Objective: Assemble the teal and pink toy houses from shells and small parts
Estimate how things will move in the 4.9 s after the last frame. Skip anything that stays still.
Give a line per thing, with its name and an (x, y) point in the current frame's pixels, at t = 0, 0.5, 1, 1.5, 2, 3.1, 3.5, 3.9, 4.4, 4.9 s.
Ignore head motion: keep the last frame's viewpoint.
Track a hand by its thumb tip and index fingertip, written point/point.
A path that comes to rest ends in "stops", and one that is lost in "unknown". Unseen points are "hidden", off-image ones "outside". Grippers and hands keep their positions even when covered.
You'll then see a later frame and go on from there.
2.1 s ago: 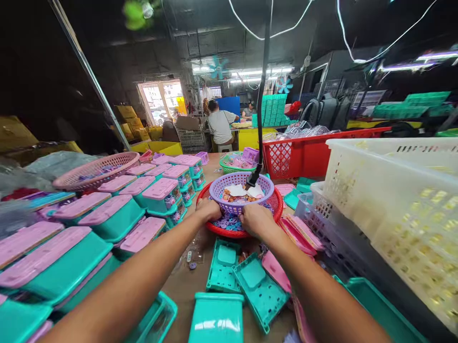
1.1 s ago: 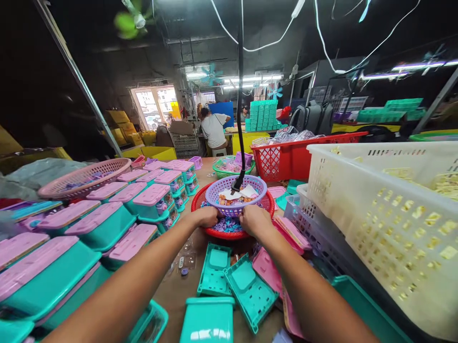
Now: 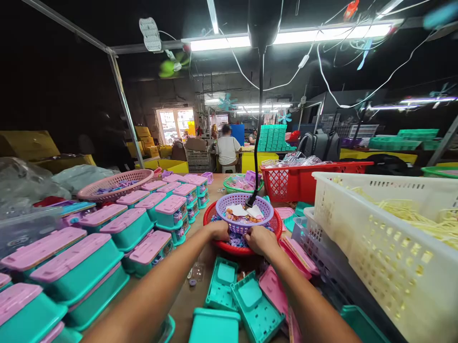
teal toy house body with purple decoration: (166, 330) (166, 330) (166, 330) (149, 331) outside outside outside outside outside outside
left hand: (233, 237)/(230, 233) (234, 230)/(233, 236) outside outside outside outside outside outside outside outside
right hand: (246, 234)/(249, 237) (244, 240)/(240, 232) outside outside outside outside outside outside outside outside

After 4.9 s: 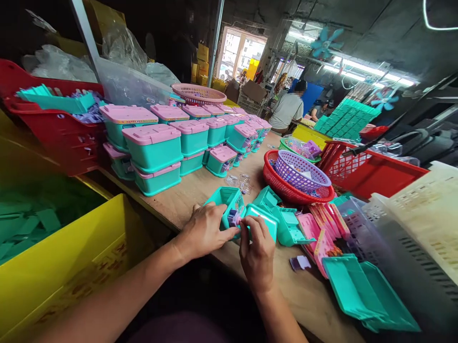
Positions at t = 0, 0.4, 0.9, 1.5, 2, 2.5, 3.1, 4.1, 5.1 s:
teal toy house body with purple decoration: (226, 209) (223, 215) (224, 202) (223, 189) (223, 189) (223, 189) (222, 194) (228, 197) (220, 190)
small pink part: (238, 222) (231, 239) hidden hidden hidden hidden hidden hidden hidden
pink roof lid: (308, 227) (308, 227) (308, 227) (307, 207) (306, 188) (227, 175) (224, 178) (228, 184) (221, 178)
left hand: (236, 228)/(224, 224) (228, 244)/(221, 234) (220, 215)/(216, 214) (278, 225)/(293, 216) (303, 214)/(304, 180) (226, 187)/(231, 164) (225, 189)/(230, 171) (225, 174)/(223, 177) (204, 182)/(201, 177)
right hand: (244, 228)/(238, 224) (236, 247)/(230, 241) (225, 229)/(224, 225) (306, 225)/(301, 216) (316, 187)/(315, 173) (247, 171)/(241, 167) (232, 177)/(231, 168) (234, 165)/(229, 172) (235, 170)/(229, 178)

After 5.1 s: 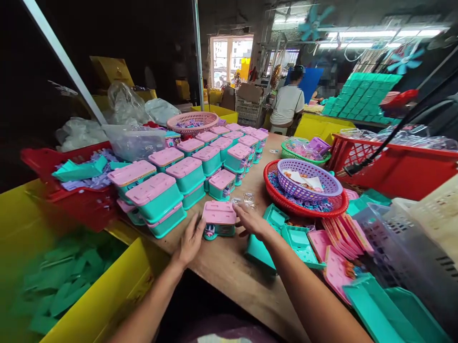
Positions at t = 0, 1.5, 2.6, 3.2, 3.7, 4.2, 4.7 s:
teal toy house body with purple decoration: (219, 226) (224, 173) stops
pink roof lid: (219, 212) (225, 162) stops
smooth teal half shell: (261, 253) (261, 253) (274, 273) (266, 272) (294, 256) (290, 261) (287, 265)
teal half shell with window details: (276, 217) (276, 217) (249, 207) (242, 243) (248, 244) (259, 248) (262, 253)
left hand: (204, 220)/(202, 210) (225, 187)/(208, 176) (246, 209)/(243, 193) (244, 253)/(237, 226) (250, 260)/(246, 216) (261, 279)/(254, 213) (261, 284)/(259, 215)
right hand: (231, 202)/(229, 207) (233, 167)/(239, 159) (262, 309)/(279, 255) (270, 312)/(255, 244) (281, 286)/(297, 227) unknown

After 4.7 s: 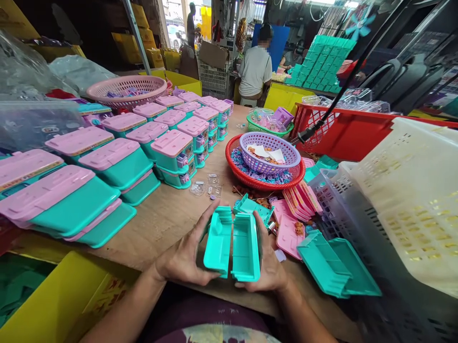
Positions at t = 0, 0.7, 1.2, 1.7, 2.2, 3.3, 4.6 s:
smooth teal half shell: (245, 247) (249, 243) (246, 244) (246, 240) (244, 238) (248, 235) (243, 237)
teal half shell with window details: (218, 241) (220, 237) (222, 237) (225, 237) (225, 236) (230, 233) (228, 233)
left hand: (218, 273)/(214, 202) (221, 270)/(216, 201) (223, 269)/(216, 203) (226, 270)/(220, 205) (227, 270)/(220, 205) (233, 248)/(224, 202) (233, 254)/(222, 203)
right hand: (233, 287)/(256, 214) (235, 282)/(257, 212) (232, 279)/(253, 213) (231, 280)/(253, 213) (231, 282)/(254, 215) (254, 243)/(253, 206) (244, 253)/(254, 209)

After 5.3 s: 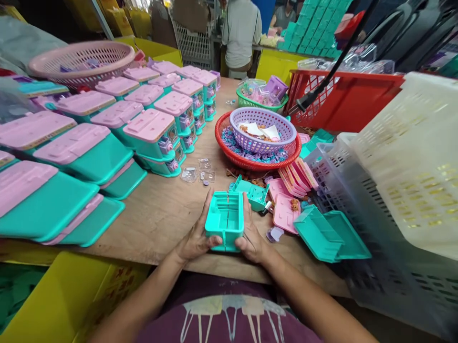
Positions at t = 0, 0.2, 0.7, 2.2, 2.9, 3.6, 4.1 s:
smooth teal half shell: (234, 221) (236, 222) (236, 220) (236, 239) (235, 235) (232, 232) (225, 231)
left hand: (221, 241)/(211, 193) (210, 229)/(213, 191) (209, 217)/(216, 194) (218, 241)/(215, 197) (222, 233)/(230, 219) (223, 237)/(227, 210) (222, 249)/(211, 212)
right hand: (235, 248)/(243, 196) (238, 238)/(245, 194) (235, 234)/(246, 193) (225, 260)/(256, 219) (226, 252)/(246, 222) (225, 247)/(241, 222) (223, 280)/(221, 212)

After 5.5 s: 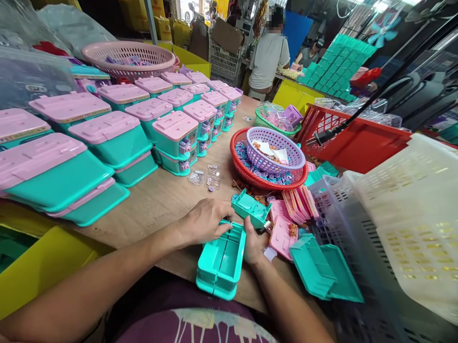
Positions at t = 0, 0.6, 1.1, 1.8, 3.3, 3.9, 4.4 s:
smooth teal half shell: (230, 261) (231, 259) (232, 260) (224, 248) (216, 239) (204, 249) (209, 250)
teal half shell with window details: (211, 256) (210, 259) (212, 261) (214, 233) (197, 240) (187, 241) (193, 244)
left hand: (230, 225)/(231, 223) (227, 230)/(233, 225) (220, 222)/(230, 210) (222, 264)/(214, 211) (210, 220)/(218, 212) (209, 223)/(217, 211) (207, 222)/(212, 221)
right hand: (245, 216)/(220, 225) (238, 218)/(216, 224) (238, 221)/(224, 209) (227, 239)/(229, 201) (227, 233)/(225, 214) (231, 227)/(227, 213) (234, 217)/(224, 215)

